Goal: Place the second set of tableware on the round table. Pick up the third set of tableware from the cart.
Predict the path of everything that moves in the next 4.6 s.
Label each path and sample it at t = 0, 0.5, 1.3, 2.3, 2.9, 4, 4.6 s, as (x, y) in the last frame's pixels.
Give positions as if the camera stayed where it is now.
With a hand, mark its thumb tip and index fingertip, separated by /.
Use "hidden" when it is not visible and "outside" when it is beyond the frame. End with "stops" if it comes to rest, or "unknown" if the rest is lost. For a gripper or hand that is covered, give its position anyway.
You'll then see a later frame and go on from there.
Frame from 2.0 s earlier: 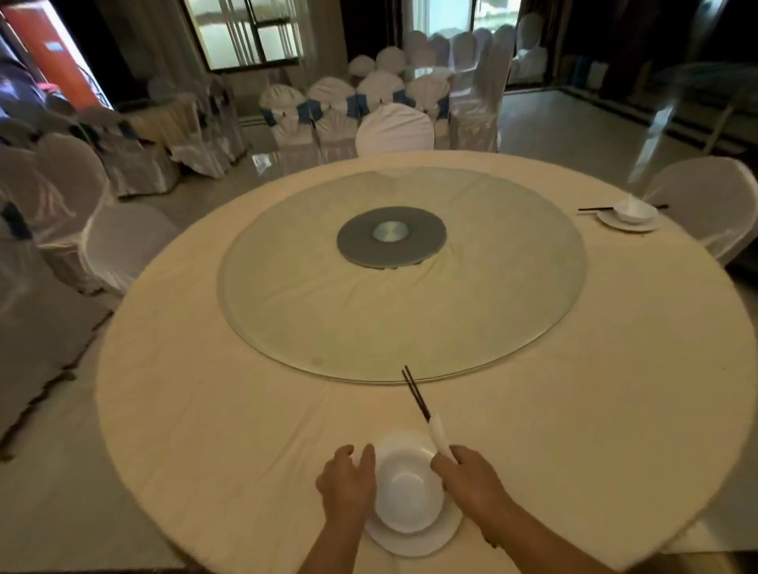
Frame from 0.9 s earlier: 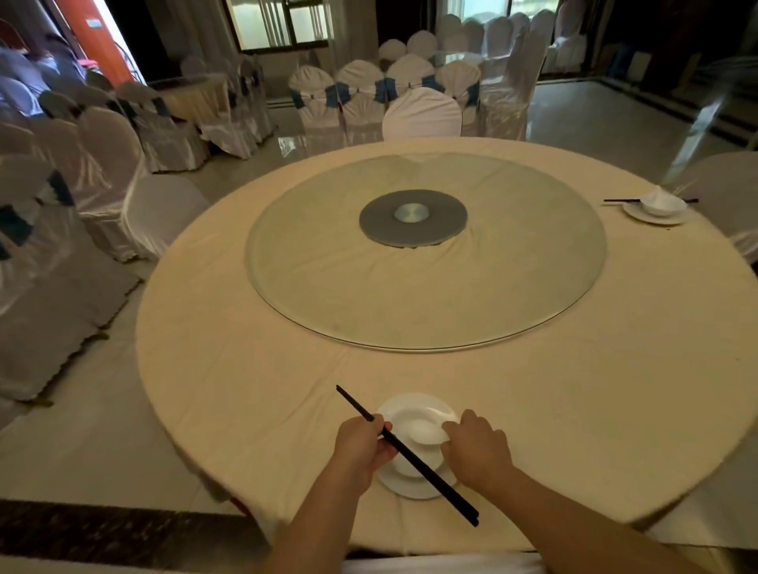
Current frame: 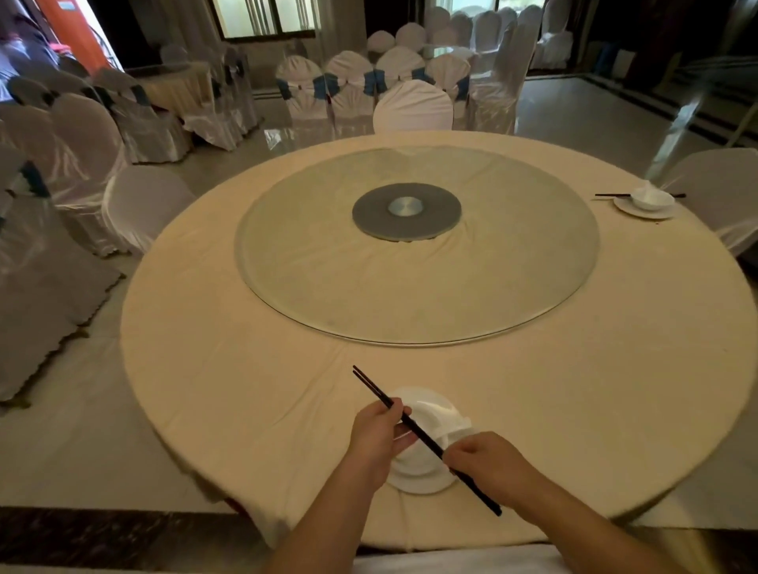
pair of black chopsticks: (425, 439) (483, 428) (454, 428) (454, 428) (454, 428) hidden hidden
left hand: (402, 405)/(409, 410) (396, 401)/(401, 401) (387, 417)/(393, 415) (423, 406)/(429, 400) outside outside outside
right hand: (446, 455)/(463, 476) (480, 455)/(479, 462) (467, 485)/(470, 482) (516, 462)/(523, 479) outside outside outside

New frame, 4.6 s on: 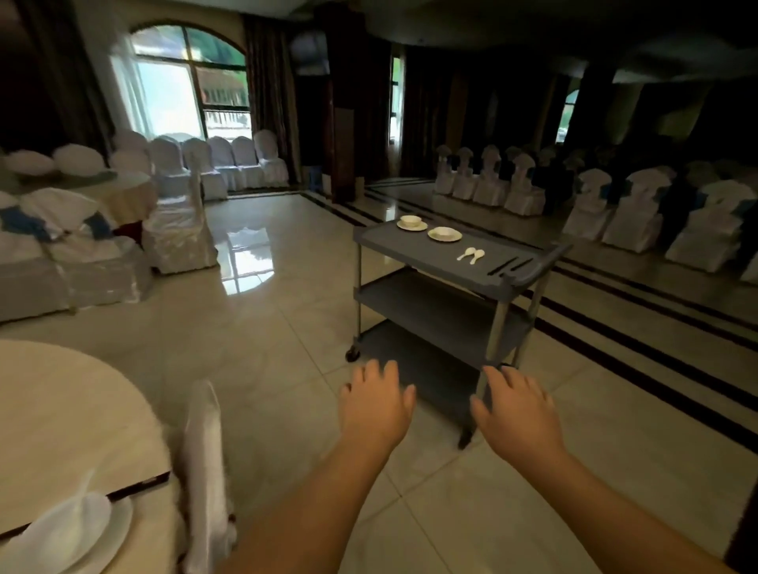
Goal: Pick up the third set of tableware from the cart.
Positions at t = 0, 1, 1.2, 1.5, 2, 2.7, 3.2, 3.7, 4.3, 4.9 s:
white ceramic spoon: (477, 256) (477, 256) (477, 256) (477, 256) (477, 256) (479, 258) (504, 264) (507, 263) (465, 235) (460, 239)
pair of black chopsticks: (502, 265) (502, 265) (502, 265) (502, 265) (502, 265) (502, 265) (505, 271) (507, 271) (465, 242) (460, 247)
left hand: (413, 383)/(394, 363) (379, 225)/(372, 224) (391, 221)/(385, 219) (415, 222)/(411, 220) (431, 241)/(426, 245) (431, 246)/(429, 247) (431, 248)/(429, 248) (430, 248)/(429, 249) (438, 238)/(431, 245) (436, 237)/(429, 241)
right hand: (471, 394)/(485, 364) (430, 222)/(439, 218) (433, 215)/(442, 211) (447, 221)/(458, 219) (476, 255)/(488, 259) (475, 263)/(481, 265) (500, 270)/(512, 272) (503, 269)/(508, 274) (453, 237)/(462, 245) (448, 241)/(457, 252)

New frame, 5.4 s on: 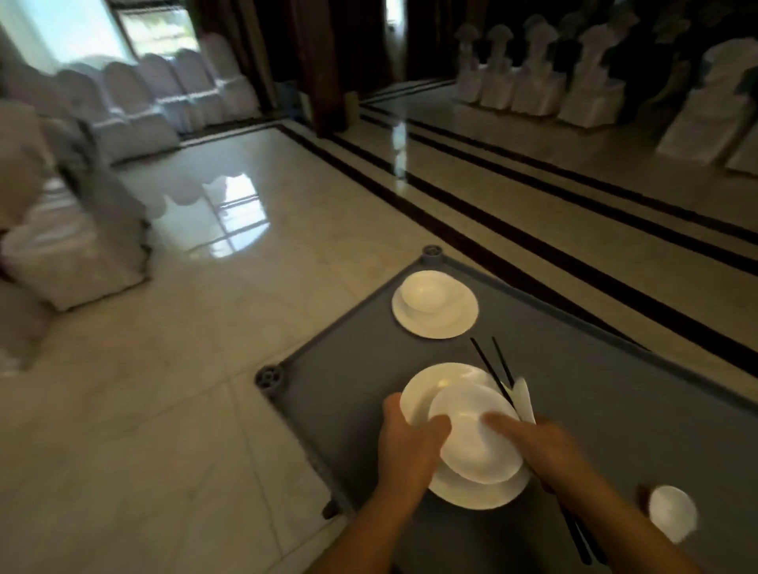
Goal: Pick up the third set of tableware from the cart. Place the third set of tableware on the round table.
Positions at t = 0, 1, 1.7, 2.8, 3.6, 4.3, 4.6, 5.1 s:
white plate with bowl: (465, 434) hidden hidden outside hidden hidden hidden hidden
white ceramic spoon: (525, 407) hidden outside outside hidden hidden hidden hidden
pair of black chopsticks: (538, 450) hidden outside outside hidden hidden hidden hidden

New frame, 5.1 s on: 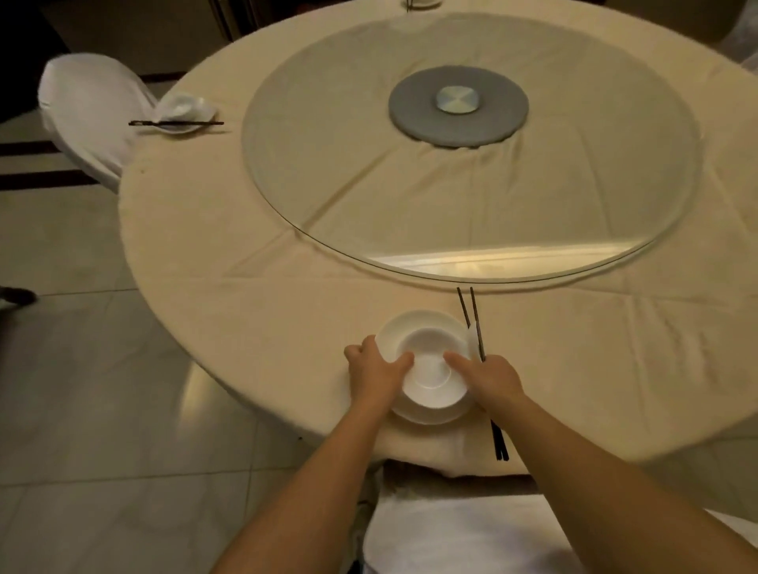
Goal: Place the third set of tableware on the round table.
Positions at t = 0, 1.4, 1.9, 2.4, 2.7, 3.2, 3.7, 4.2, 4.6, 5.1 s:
white ceramic spoon: (474, 344) (436, 359) (448, 357) stops
pair of black chopsticks: (483, 374) (451, 339) (477, 309) (520, 385) (493, 399) (486, 407) (469, 405) (464, 398) (465, 399) (462, 409)
left hand: (411, 351)/(378, 339) (424, 359)/(405, 348) (422, 357)/(404, 348) (450, 417)/(452, 433) (487, 443)/(503, 456) (484, 457)/(494, 461) (467, 456)/(479, 458) (458, 455)/(481, 460) (456, 450)/(474, 459) (359, 417)/(368, 416)
right hand: (445, 353)/(465, 371) (451, 347)/(449, 330) (485, 317)/(478, 317) (509, 380)/(505, 395) (480, 395)/(476, 405) (471, 405)/(476, 409) (461, 407)/(460, 405) (460, 417)/(458, 412) (477, 416)/(475, 412) (456, 393)/(468, 409)

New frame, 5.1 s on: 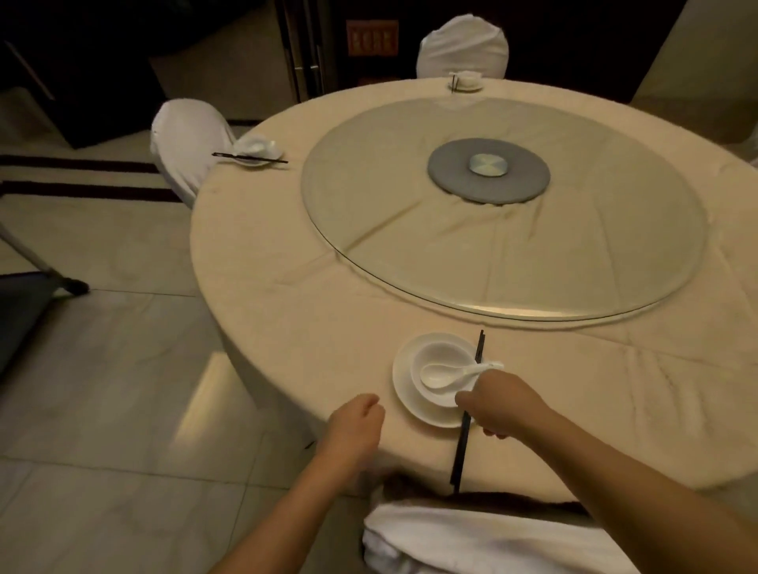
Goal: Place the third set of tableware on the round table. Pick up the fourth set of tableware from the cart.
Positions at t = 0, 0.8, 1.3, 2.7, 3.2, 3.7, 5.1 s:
left hand: (377, 406)/(384, 411) outside outside outside outside outside outside
right hand: (464, 397)/(473, 412) outside outside outside outside outside outside

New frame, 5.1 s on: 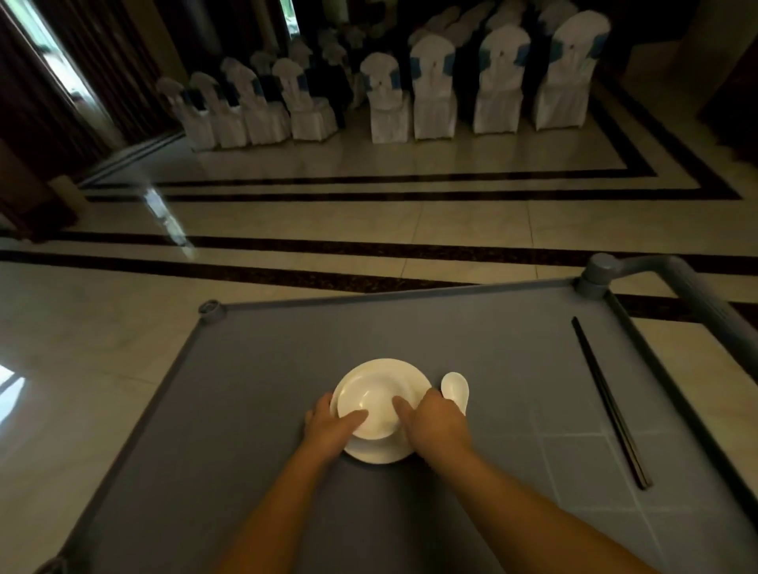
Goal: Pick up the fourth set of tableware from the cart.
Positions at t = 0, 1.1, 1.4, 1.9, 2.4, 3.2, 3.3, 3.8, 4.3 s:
white ceramic spoon: (456, 395) (585, 372) (580, 373) (570, 375) (573, 370) (498, 353) (466, 354) (417, 376) (419, 375)
pair of black chopsticks: (611, 402) (624, 402) (624, 408) (610, 397) (620, 401) (533, 400) (495, 408) (443, 420) (439, 421)
right hand: (399, 392)/(422, 402) (591, 391)/(607, 398) (594, 397)/(603, 395) (609, 408)/(608, 403) (591, 389)/(597, 387) (485, 373)/(498, 384) (444, 372)/(462, 387) (396, 400)/(424, 399) (396, 404)/(417, 407)

